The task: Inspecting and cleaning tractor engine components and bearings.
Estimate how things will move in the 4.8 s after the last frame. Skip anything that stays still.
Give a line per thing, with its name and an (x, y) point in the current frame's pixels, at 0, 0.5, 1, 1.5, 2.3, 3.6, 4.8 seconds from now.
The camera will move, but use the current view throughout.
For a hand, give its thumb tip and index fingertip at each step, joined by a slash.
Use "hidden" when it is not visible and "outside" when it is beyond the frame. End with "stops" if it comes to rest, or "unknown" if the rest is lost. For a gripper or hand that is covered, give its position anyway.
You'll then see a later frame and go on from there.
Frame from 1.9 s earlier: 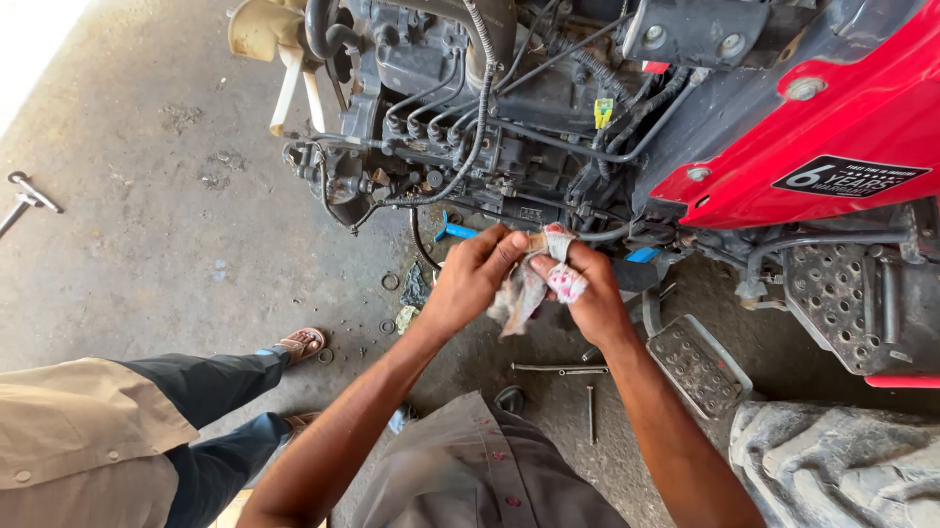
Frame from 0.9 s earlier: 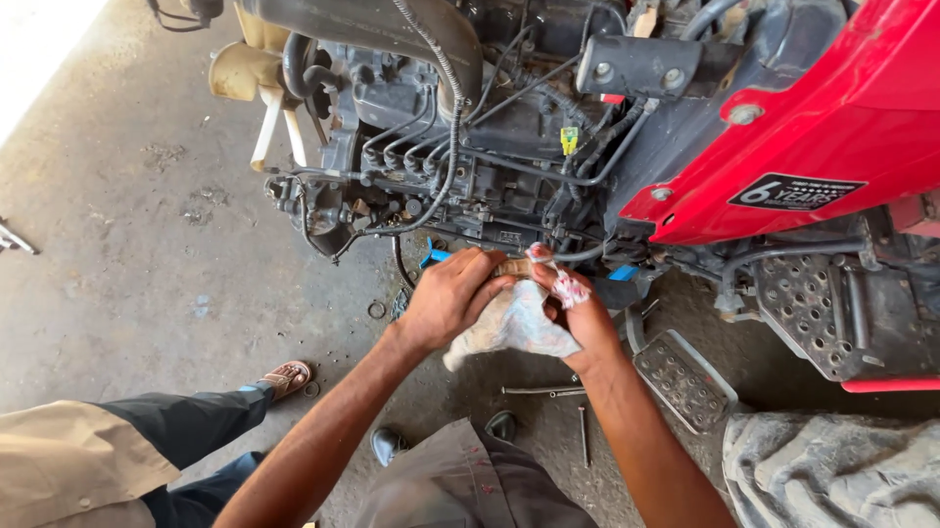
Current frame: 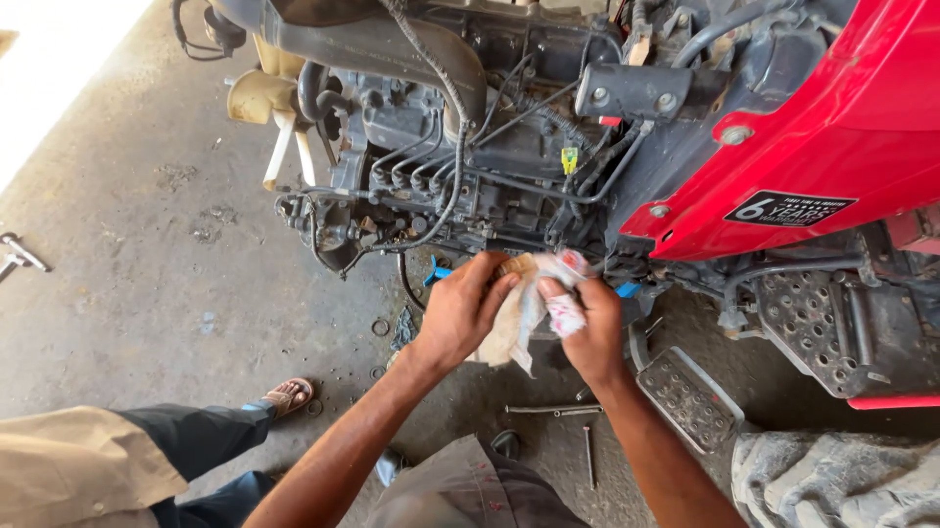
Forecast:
stained patterned cloth rag: (517, 308) (532, 323) (520, 322) (534, 309) (517, 328) (591, 307) (593, 313)
small tan cylindrical filter element: (517, 267) (516, 282) (514, 278) (521, 283) (519, 287) (548, 301) (528, 288)
small dark metal filter cup: hidden hidden hidden hidden hidden (529, 338) (508, 331)
left hand: (514, 278)/(503, 261) (523, 295)/(509, 286) (518, 284)/(506, 272) (519, 295)/(508, 278) (523, 295)/(511, 282) (530, 290)/(549, 310) (508, 280)/(533, 293)
right hand: (544, 285)/(543, 271) (529, 294)/(537, 281) (532, 290)/(531, 274) (544, 289)/(540, 281) (531, 300)/(538, 286) (609, 285)/(613, 278) (524, 324)/(516, 299)

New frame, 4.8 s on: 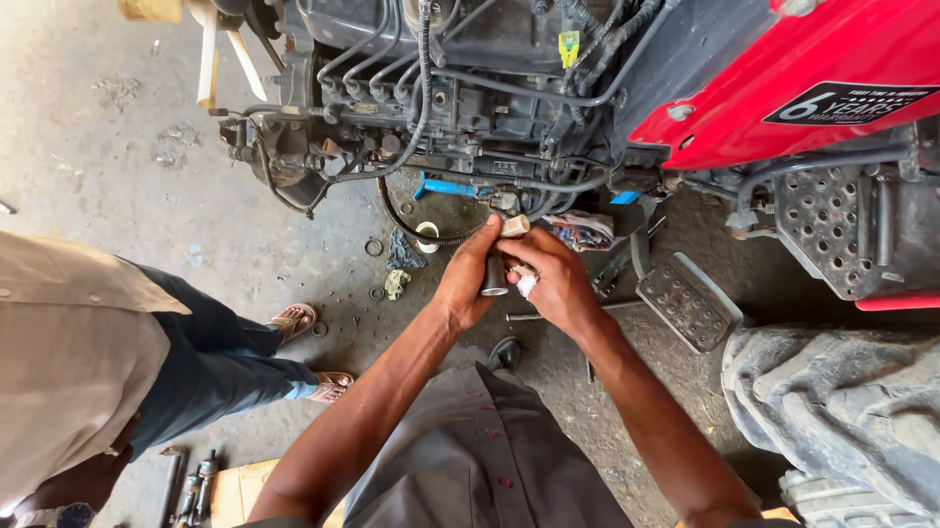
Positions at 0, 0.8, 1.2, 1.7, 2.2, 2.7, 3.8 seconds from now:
small tan cylindrical filter element: (514, 226) (508, 233) (500, 245) (503, 230) (544, 206) (484, 239) (426, 241)
small dark metal filter cup: (493, 276) (472, 269) (469, 273) (469, 262) (473, 239) (464, 236) (427, 247)
left hand: (491, 217)/(521, 230) (489, 216)/(510, 227) (489, 218)/(497, 238) (490, 203)/(499, 226) (464, 201)/(487, 195) (444, 204)/(471, 194) (396, 194)/(375, 173)
right hand: (511, 269)/(500, 242) (528, 243)/(531, 232) (508, 246)/(503, 230) (515, 233)/(510, 225) (576, 208)/(559, 199) (511, 237)/(499, 229) (421, 261)/(424, 249)

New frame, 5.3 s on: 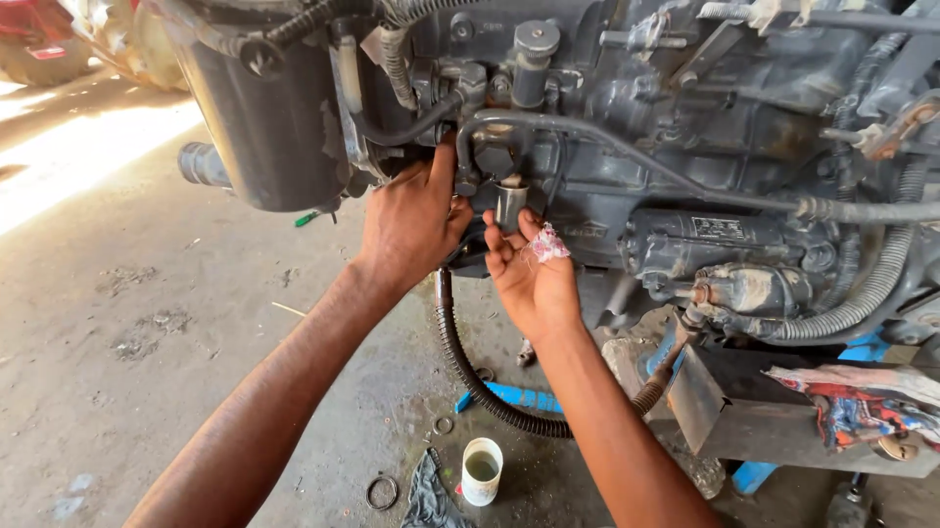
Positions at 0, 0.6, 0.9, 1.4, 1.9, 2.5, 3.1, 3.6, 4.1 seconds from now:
small dark metal filter cup: (510, 205) (497, 194) (498, 191) (496, 182) (494, 193) stops
right hand: (528, 217)/(519, 210) (520, 202)/(506, 195) (516, 200)/(501, 194) (518, 193)/(506, 189) (515, 202)/(505, 198) (514, 199)/(496, 194) stops

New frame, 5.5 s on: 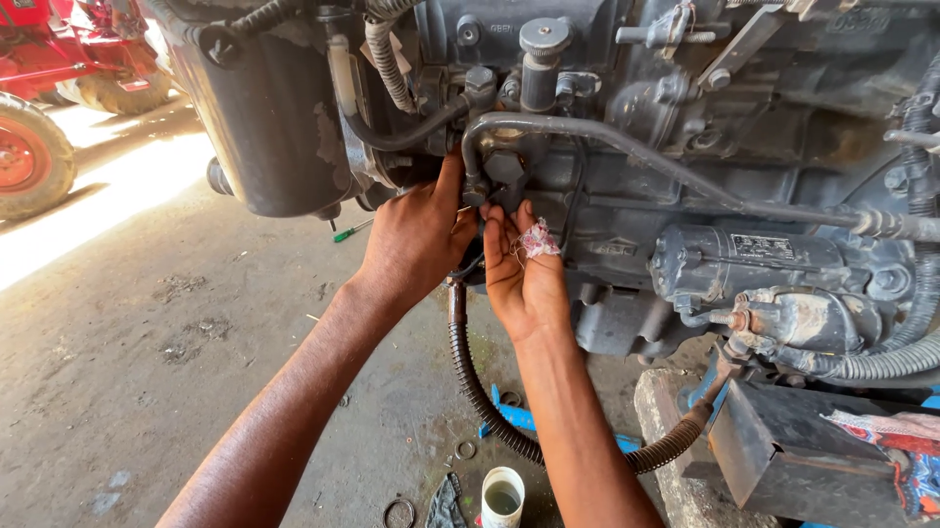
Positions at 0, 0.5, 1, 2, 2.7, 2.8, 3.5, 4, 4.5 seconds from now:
left hand: (469, 219)/(450, 139) (472, 218)/(453, 148) (524, 219)/(501, 205) (529, 197)/(503, 199) (529, 197)/(506, 200) (532, 197)/(509, 194) (529, 198)/(497, 216) stops
right hand: (530, 210)/(516, 206) (527, 216)/(520, 211) (528, 219)/(519, 210) (511, 223)/(488, 209) (520, 213)/(495, 197) (510, 215)/(483, 203) (526, 220)/(505, 201) stops

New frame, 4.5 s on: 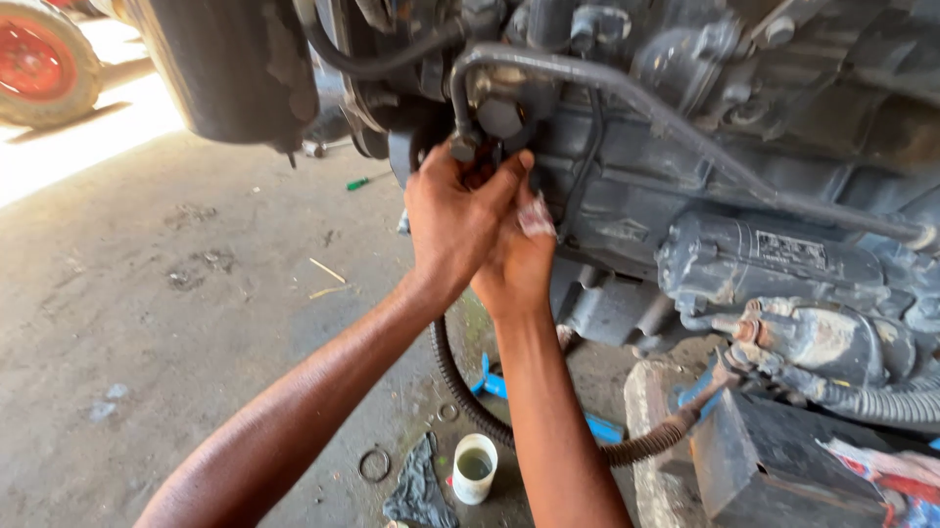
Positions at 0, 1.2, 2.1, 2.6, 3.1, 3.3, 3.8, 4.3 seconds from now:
left hand: (522, 161)/(490, 177) (495, 161)/(484, 196) (496, 161)/(491, 166) (497, 160)/(480, 173) (503, 153)/(491, 168) (501, 155)/(485, 167) (504, 157)/(493, 158) (500, 155)/(497, 154)
right hand: (531, 177)/(503, 153) (529, 167)/(485, 170) (520, 170)/(491, 175) (523, 172)/(490, 161) (531, 170)/(499, 152) (529, 170)/(497, 176) (531, 173)/(502, 156) (528, 175)/(498, 152)

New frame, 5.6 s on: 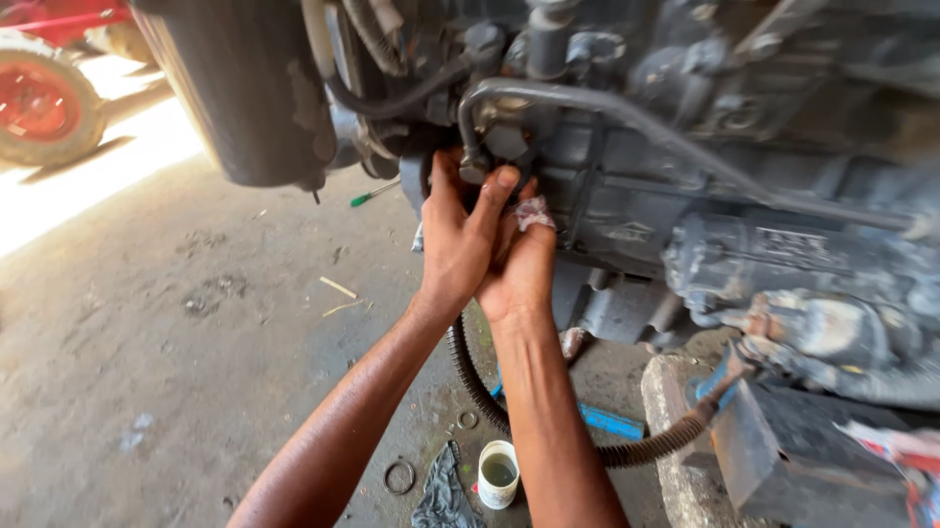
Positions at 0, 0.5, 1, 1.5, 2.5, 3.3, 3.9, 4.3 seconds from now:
stained patterned cloth rag: (899, 458) (899, 458) outside (660, 482) (601, 182) (571, 211) (545, 246) (528, 309)
left hand: (510, 173)/(486, 158) (588, 334)/(568, 273) (799, 488)/(817, 465) (664, 423)/(662, 405) (484, 180)/(481, 157) (484, 193)/(488, 179) (466, 200)/(477, 190) (526, 261)/(512, 235)
right hand: (536, 183)/(499, 169) (630, 371)/(615, 358) outside (776, 465)/(776, 449) (524, 177)/(542, 164) (515, 207)/(521, 192) (547, 210)/(546, 198) (532, 293)/(527, 261)

